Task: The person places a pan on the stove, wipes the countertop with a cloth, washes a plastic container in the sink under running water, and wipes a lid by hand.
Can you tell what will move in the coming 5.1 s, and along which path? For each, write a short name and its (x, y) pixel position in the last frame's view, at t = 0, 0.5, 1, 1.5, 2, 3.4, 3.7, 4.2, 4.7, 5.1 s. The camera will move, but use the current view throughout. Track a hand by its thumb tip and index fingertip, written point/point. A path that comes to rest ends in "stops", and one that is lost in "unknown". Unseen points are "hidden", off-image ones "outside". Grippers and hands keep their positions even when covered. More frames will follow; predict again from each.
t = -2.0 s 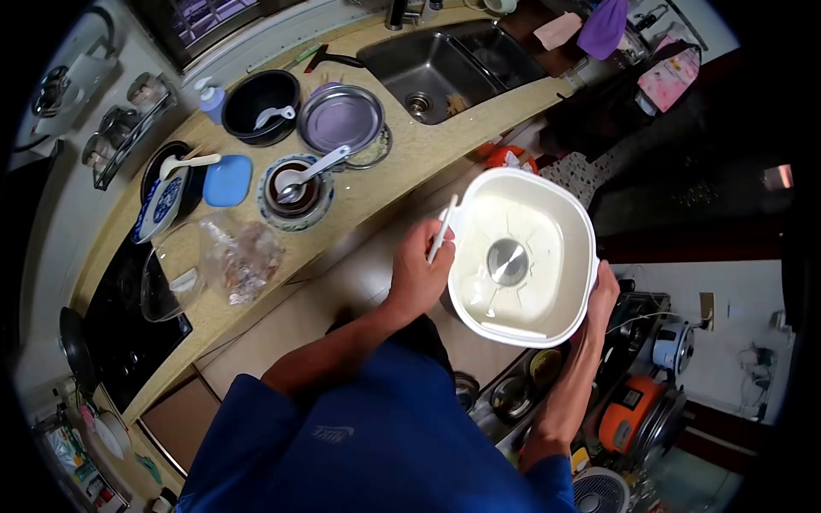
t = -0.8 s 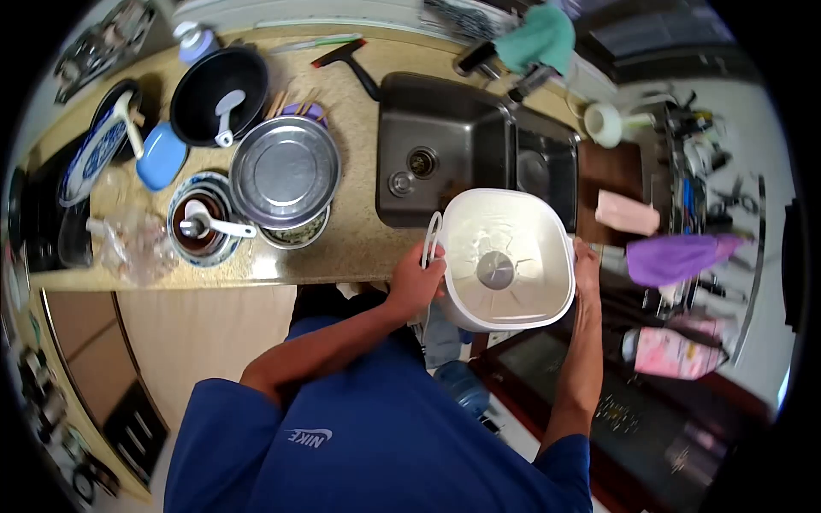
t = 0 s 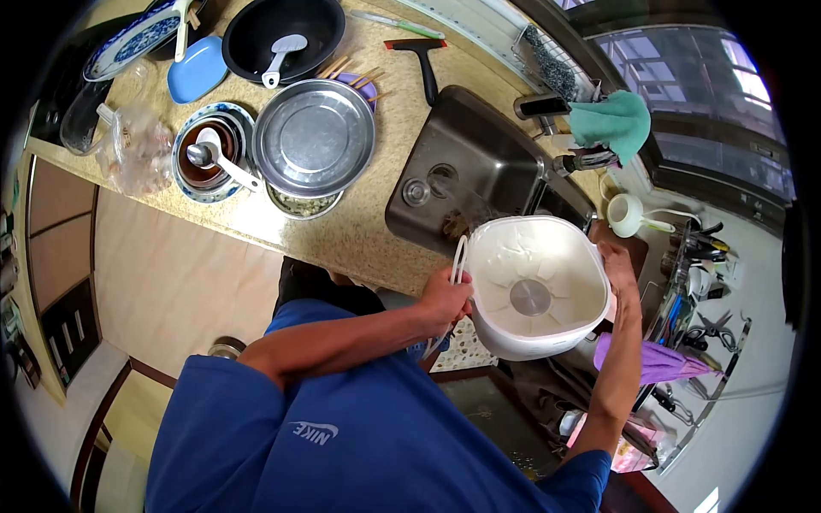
white square electric pot: (538, 285) (545, 278) (560, 285) (568, 293) (569, 289) (279, 326) (92, 306) (32, 266) hidden hidden
white power cord with plug: (459, 263) (455, 276) (460, 284) (467, 285) (464, 296) (133, 379) (56, 378) hidden hidden hidden
left hand: (471, 290)/(469, 281) (472, 296)/(469, 290) (479, 299)/(475, 297) (486, 302)/(484, 299) (484, 319)/(481, 317) (152, 388)/(149, 385) (61, 380)/(60, 378) (21, 337)/(20, 336) unknown
right hand: (600, 243)/(595, 252) (602, 212)/(603, 220) (611, 215)/(612, 213) (621, 217)/(624, 216) (628, 217)/(629, 211) (427, 387)/(406, 358) (67, 289)/(77, 275) unknown

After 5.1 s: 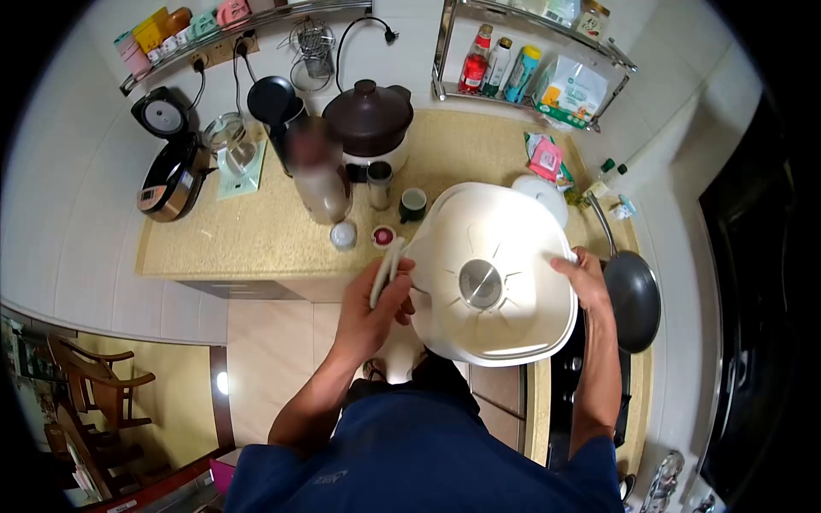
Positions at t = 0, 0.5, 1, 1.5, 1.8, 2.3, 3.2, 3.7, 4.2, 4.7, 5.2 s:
white square electric pot: (493, 273) (479, 156) (469, 153) stops
white power cord with plug: (386, 272) (405, 158) (417, 129) (422, 123) (437, 90) (395, 82) (349, 32) (347, 38) (345, 42) (343, 32) (319, 52)
left hand: (404, 277)/(409, 272) (426, 147)/(426, 141) (439, 119)/(436, 119) (438, 113)/(440, 108) (450, 78)/(445, 74) (416, 47)/(413, 54) (310, 30)/(313, 25) unknown
right hand: (555, 262)/(557, 259) (523, 146)/(524, 145) (507, 142)/(511, 141) (508, 140)/(515, 135) (475, 117)/(472, 104) (404, 107)/(400, 94) (408, 45)/(401, 36) unknown

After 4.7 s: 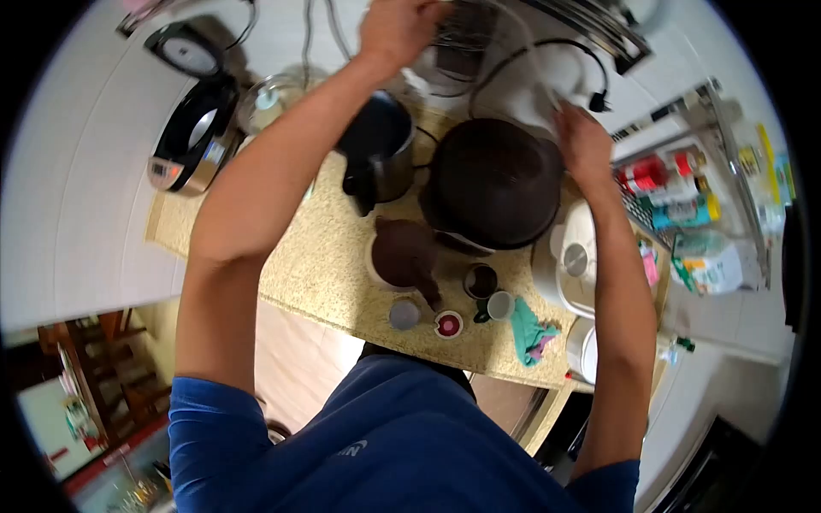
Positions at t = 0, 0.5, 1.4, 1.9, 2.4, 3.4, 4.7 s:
white power cord with plug: (523, 32) (467, 41) (471, 15) (485, 56) (485, 56) hidden hidden
left hand: (442, 2)/(437, 7) (349, 13)/(339, 13) outside (253, 66)/(247, 41) (512, 466)/(523, 461) outside outside
right hand: (559, 115)/(561, 106) (582, 122)/(580, 118) (526, 108)/(518, 82) (570, 328)/(571, 319) (473, 482)/(477, 477) outside outside

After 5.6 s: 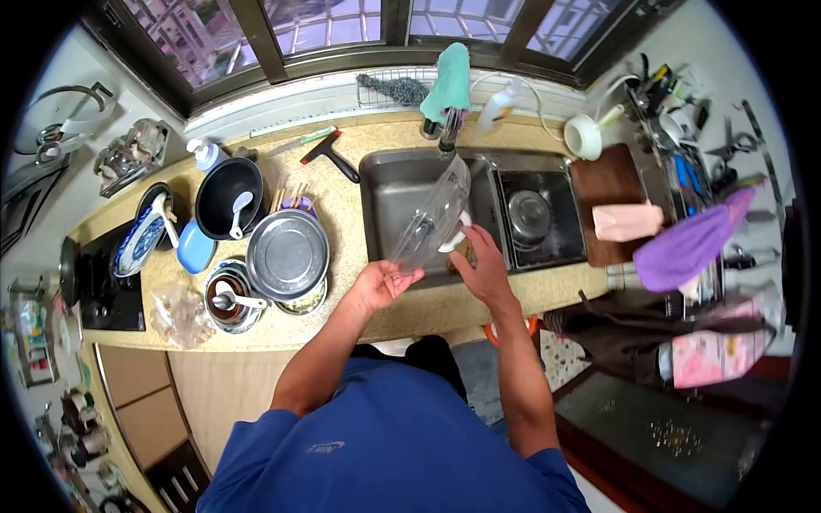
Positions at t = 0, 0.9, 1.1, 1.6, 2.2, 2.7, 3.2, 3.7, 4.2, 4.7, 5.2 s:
clear lid with white handle: (435, 218) (430, 209) (424, 209) (461, 217) (491, 184) (453, 187) (453, 173) (437, 209) (430, 206) (436, 217) (450, 213)
left hand: (396, 265)/(408, 266) (391, 251)/(369, 240) (390, 247)/(365, 240) (415, 238)/(406, 238) (425, 191)/(430, 204) (399, 204)/(396, 202) (405, 210)/(401, 206) (396, 234)/(380, 224) (389, 233)/(365, 216) (391, 244)/(376, 237) (403, 234)/(389, 229)
right hand: (459, 256)/(467, 232) (444, 149)/(440, 146) (461, 195)/(462, 196) (505, 210)/(505, 219) (533, 189)/(535, 184) (496, 195)/(489, 195) (499, 169)/(496, 162) (470, 204)/(464, 209) (464, 181)/(460, 178) (455, 141)/(448, 142) (493, 189)/(490, 196)

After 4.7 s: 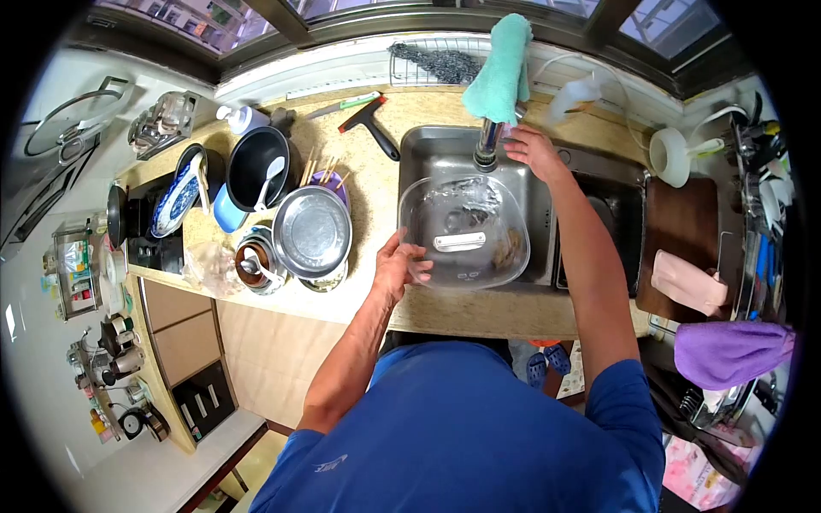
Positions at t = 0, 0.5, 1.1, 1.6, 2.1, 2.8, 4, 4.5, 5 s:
clear lid with white handle: (463, 233) (479, 227) (456, 198) (504, 243) (507, 250) (486, 260) (505, 295) (506, 283) (481, 298)
left hand: (413, 247)/(404, 230) (429, 237)/(420, 223) (411, 227)/(392, 196) (452, 255)/(463, 256) (454, 262)/(473, 267) (428, 273)/(442, 275) (448, 308)/(469, 304) (438, 307)/(457, 308) (409, 341)/(403, 311)
right hand: (514, 131)/(507, 128) (548, 200)/(544, 204) (522, 191)/(518, 185) (564, 206)/(556, 198) (559, 200)/(556, 192) (559, 230)/(553, 218) (585, 256)/(577, 247) (602, 279)/(589, 258) (532, 298)/(511, 294)

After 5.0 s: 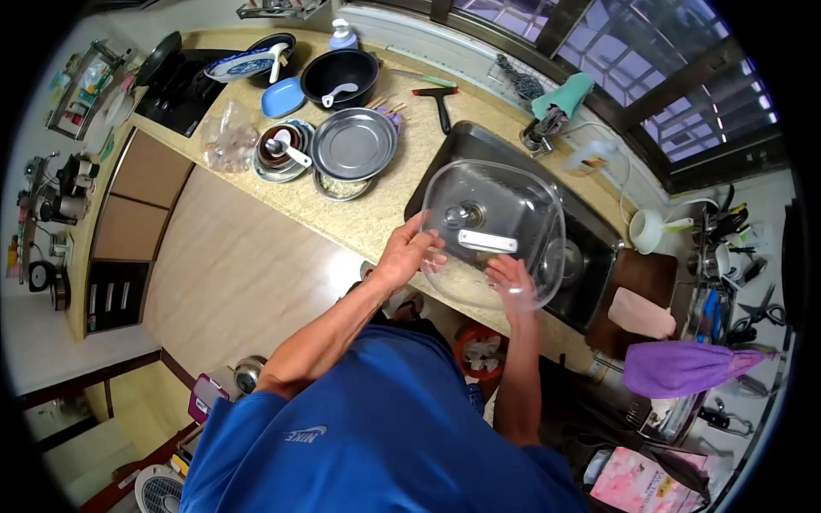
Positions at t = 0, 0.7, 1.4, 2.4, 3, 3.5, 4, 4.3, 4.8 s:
clear lid with white handle: (493, 236) (452, 182) (305, 43) (82, 101) (81, 133) stops
left hand: (431, 234)/(428, 216) (271, 248)/(292, 245) (169, 221)/(179, 221) (85, 225)/(90, 223) (78, 200)/(82, 200) stops
right hand: (525, 262)/(505, 258) (465, 199)/(482, 202) (296, 77)/(308, 64) (82, 105)/(86, 102) (79, 123)/(80, 121) (83, 127)/(83, 127) (82, 125)/(83, 125) (78, 124)/(79, 122) (78, 130)/(82, 125)

